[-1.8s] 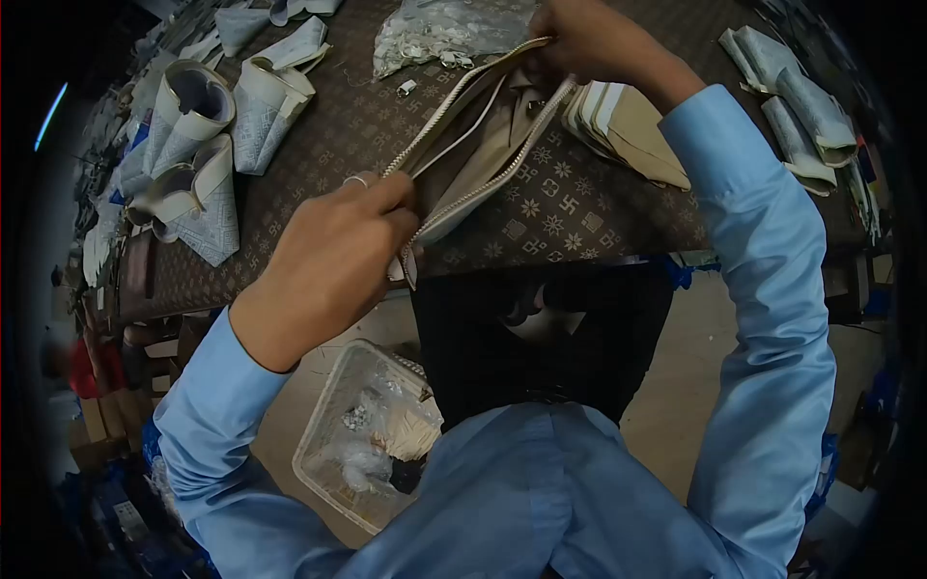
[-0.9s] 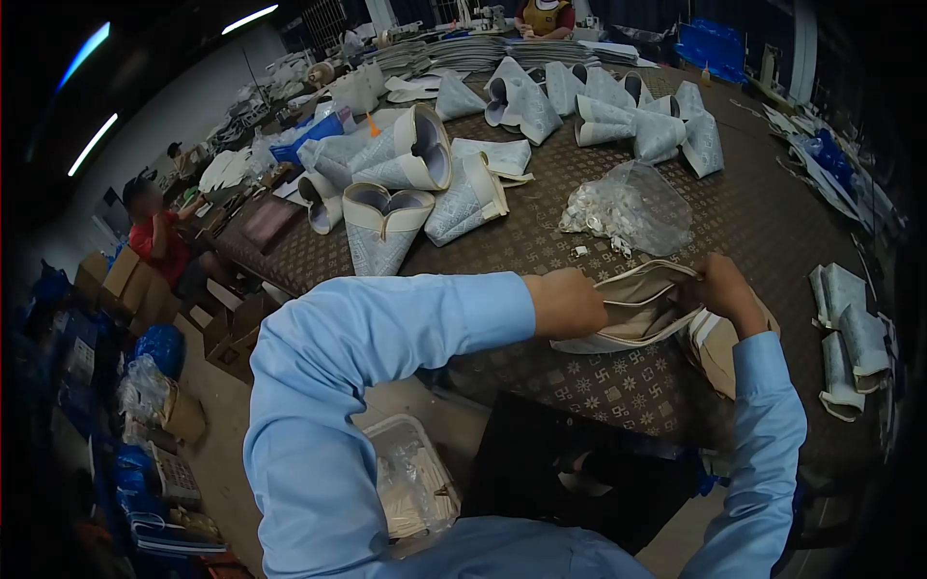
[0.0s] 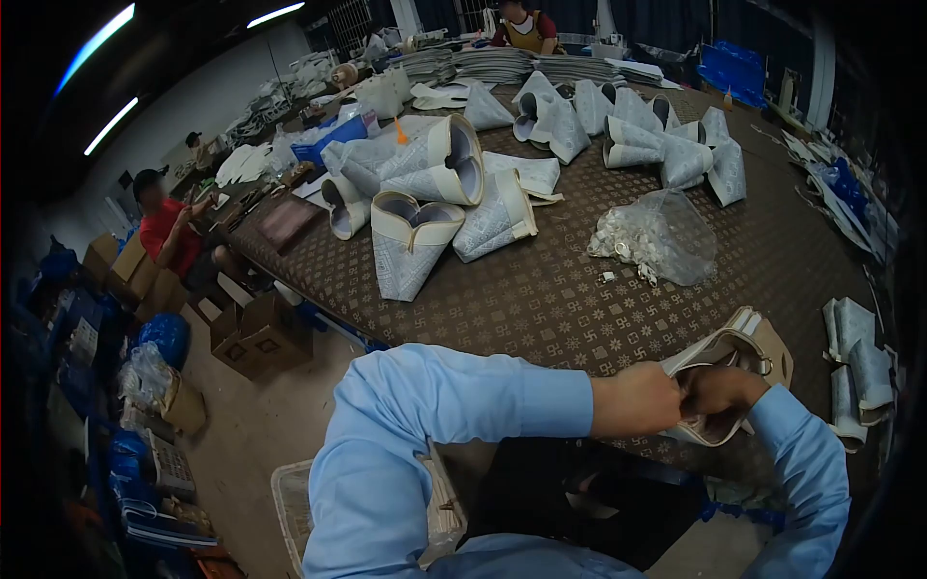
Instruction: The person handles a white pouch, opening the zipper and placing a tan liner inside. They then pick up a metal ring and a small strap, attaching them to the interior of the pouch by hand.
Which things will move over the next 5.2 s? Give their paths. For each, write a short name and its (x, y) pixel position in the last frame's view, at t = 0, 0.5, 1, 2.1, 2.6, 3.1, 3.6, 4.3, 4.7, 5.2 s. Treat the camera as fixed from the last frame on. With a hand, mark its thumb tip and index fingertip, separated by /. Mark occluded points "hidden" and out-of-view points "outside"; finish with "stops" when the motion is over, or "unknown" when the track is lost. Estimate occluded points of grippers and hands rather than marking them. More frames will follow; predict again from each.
white zippered pouch with tan lining: (713, 385) (702, 383) (678, 366) (677, 357) (673, 359) (674, 358) (671, 355) (672, 354) (665, 352) (665, 357)
left hand: (642, 416)/(648, 405) (647, 398)/(651, 396) (614, 376)/(627, 343) (694, 318)/(690, 316) (695, 322)/(701, 314) (697, 321)/(694, 314) (676, 314)/(695, 300) (663, 303)/(679, 296) (646, 301)/(656, 292) (688, 320)/(673, 313)
right hand: (681, 421)/(680, 413) (746, 337)/(753, 311) (731, 352)/(732, 348) (730, 329)/(719, 315) (723, 328)/(715, 316) (722, 330)/(716, 321) (726, 326)/(720, 316) (702, 312)/(696, 303) (698, 310)/(694, 305) (699, 314)/(700, 313)

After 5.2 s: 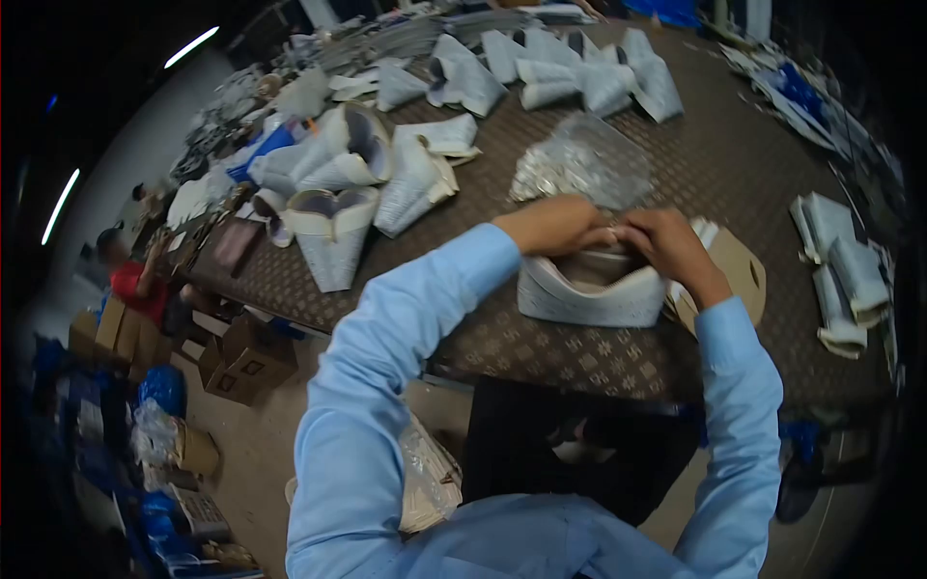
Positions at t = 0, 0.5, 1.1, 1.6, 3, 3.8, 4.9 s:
white zippered pouch with tan lining: (594, 287) (590, 293) (592, 294) (566, 287) (580, 280) (576, 283) (584, 293)
left hand: (610, 242)/(595, 238) (609, 244)/(601, 234) (563, 253)/(547, 242) (555, 240)/(544, 233) (584, 213)/(580, 218) (586, 216)/(591, 216) (591, 243)/(594, 239)
right hand: (619, 233)/(622, 232) (617, 243)/(624, 238) (632, 247)/(645, 238) (655, 215)/(651, 205) (618, 238)/(606, 214) (613, 256)/(593, 244) (641, 255)/(628, 236)

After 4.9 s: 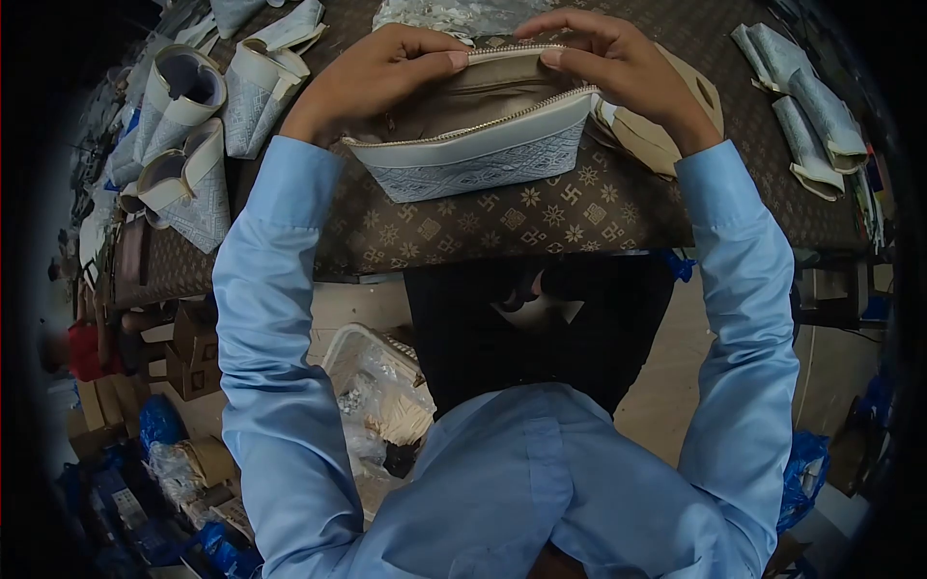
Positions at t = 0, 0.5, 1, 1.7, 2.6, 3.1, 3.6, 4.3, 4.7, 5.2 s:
white zippered pouch with tan lining: (475, 133) (470, 134) (474, 133) (476, 133) (476, 132) (470, 137) (473, 134) (474, 138) (462, 143) (462, 158)
left hand: (464, 63)/(471, 60) (464, 64)/(470, 68) (470, 70)/(493, 57) (446, 75)/(464, 51) (474, 55)/(479, 47) (455, 63)/(476, 48) (406, 88)/(395, 79) (458, 69)/(448, 64) (476, 68)/(470, 64) (389, 111)/(379, 109)
right hand: (547, 62)/(521, 44) (578, 56)/(556, 42) (560, 59)/(537, 44) (529, 50)/(510, 41) (523, 49)/(511, 46) (501, 54)/(501, 49) (499, 45)/(501, 47) (480, 58)/(481, 54) (469, 73)/(488, 68) (558, 96)/(574, 83)

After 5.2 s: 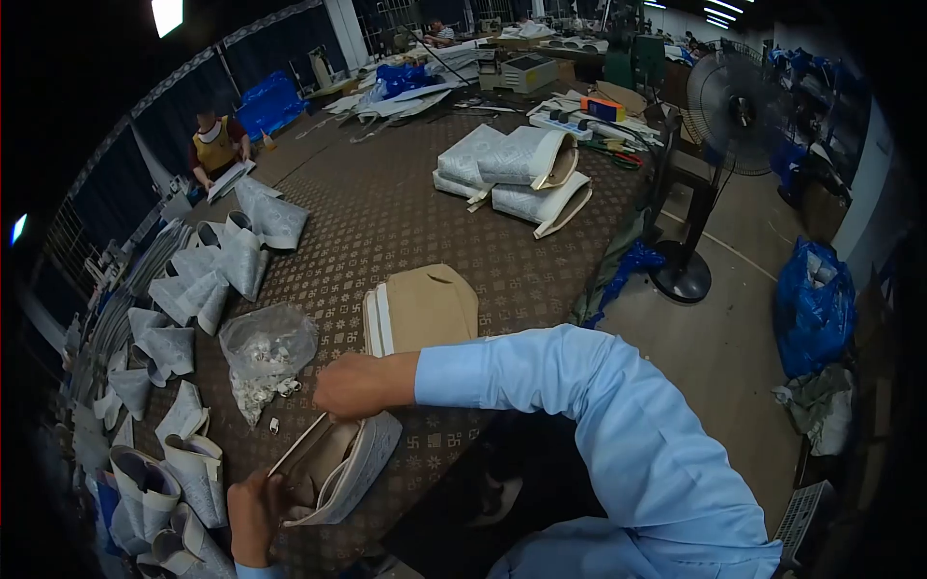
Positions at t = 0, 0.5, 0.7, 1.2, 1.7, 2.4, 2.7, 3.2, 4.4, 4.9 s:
white zippered pouch with tan lining: (340, 468) (328, 460) (307, 464) (436, 256) (470, 238) stops
stack of tan liners: (424, 311) (424, 311) (424, 311) (424, 311) (424, 311) (402, 340) (371, 388) (366, 399) (357, 396) (364, 394)
left hand: (276, 480)/(272, 480) (251, 518)/(262, 477) (248, 508)/(260, 474) (301, 426)/(307, 416) (349, 433)/(342, 421) (350, 438)/(342, 426) (345, 438)/(339, 428) (366, 444)/(366, 447) (263, 456)/(253, 452) (202, 456)/(196, 448)
right hand: (337, 417)/(340, 400) (377, 431)/(344, 390) (373, 478)/(333, 418) (480, 286)/(456, 288) (467, 302)/(463, 288) (408, 393)/(394, 376) (393, 437)/(379, 430) (374, 443)/(360, 425) (372, 450)/(355, 429) (363, 434)/(359, 428)

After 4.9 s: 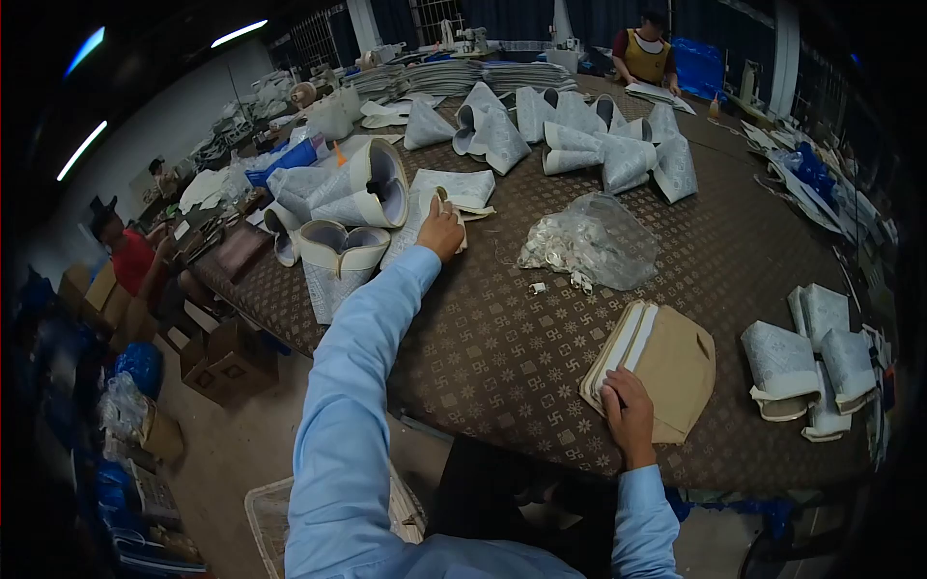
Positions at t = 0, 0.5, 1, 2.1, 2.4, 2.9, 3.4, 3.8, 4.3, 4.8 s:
white patterned zippered pouch shell: (417, 232) (523, 328) (531, 355) (528, 360) (532, 353) (537, 355) (535, 349) (541, 346) (536, 363) (529, 379)
left hand: (458, 234)/(459, 223) (512, 340)/(518, 321) (504, 415)/(517, 396) (492, 428)/(492, 418) (491, 421)/(492, 413) (499, 412)/(495, 413) (503, 403)/(511, 389) (503, 412)/(505, 404) (497, 444)/(497, 437) (494, 464)/(493, 454)
right hand: (607, 391)/(610, 383) (624, 389)/(631, 372) (550, 420)/(553, 419) (522, 432)/(514, 412) (527, 429)/(511, 406) (528, 421)/(528, 412) (533, 415)/(535, 407) (538, 419)/(534, 405) (536, 452)/(537, 444) (524, 471)/(524, 463)

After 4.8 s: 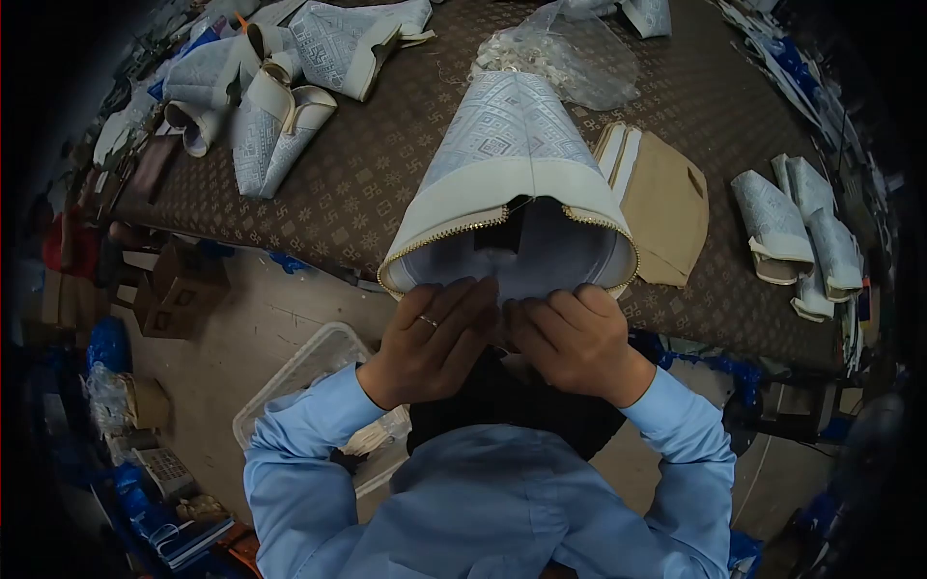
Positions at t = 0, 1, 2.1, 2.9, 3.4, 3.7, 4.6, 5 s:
white patterned zippered pouch shell: (510, 203) (519, 162) (530, 132) (507, 142) (509, 144) (508, 139) (523, 153) (519, 168)
left hand: (484, 325)/(481, 310) (489, 250)/(502, 248) (514, 165)/(520, 156) (503, 155)/(510, 120) (517, 156)/(526, 140) (522, 165)/(530, 150) (450, 145)/(466, 138) (582, 181)/(509, 177)
right hand: (525, 328)/(524, 318) (533, 256)/(532, 252) (542, 179)/(536, 167) (543, 169)/(508, 110) (547, 166)/(523, 133) (550, 171)/(538, 152) (563, 213)/(554, 196) (482, 271)/(477, 235)

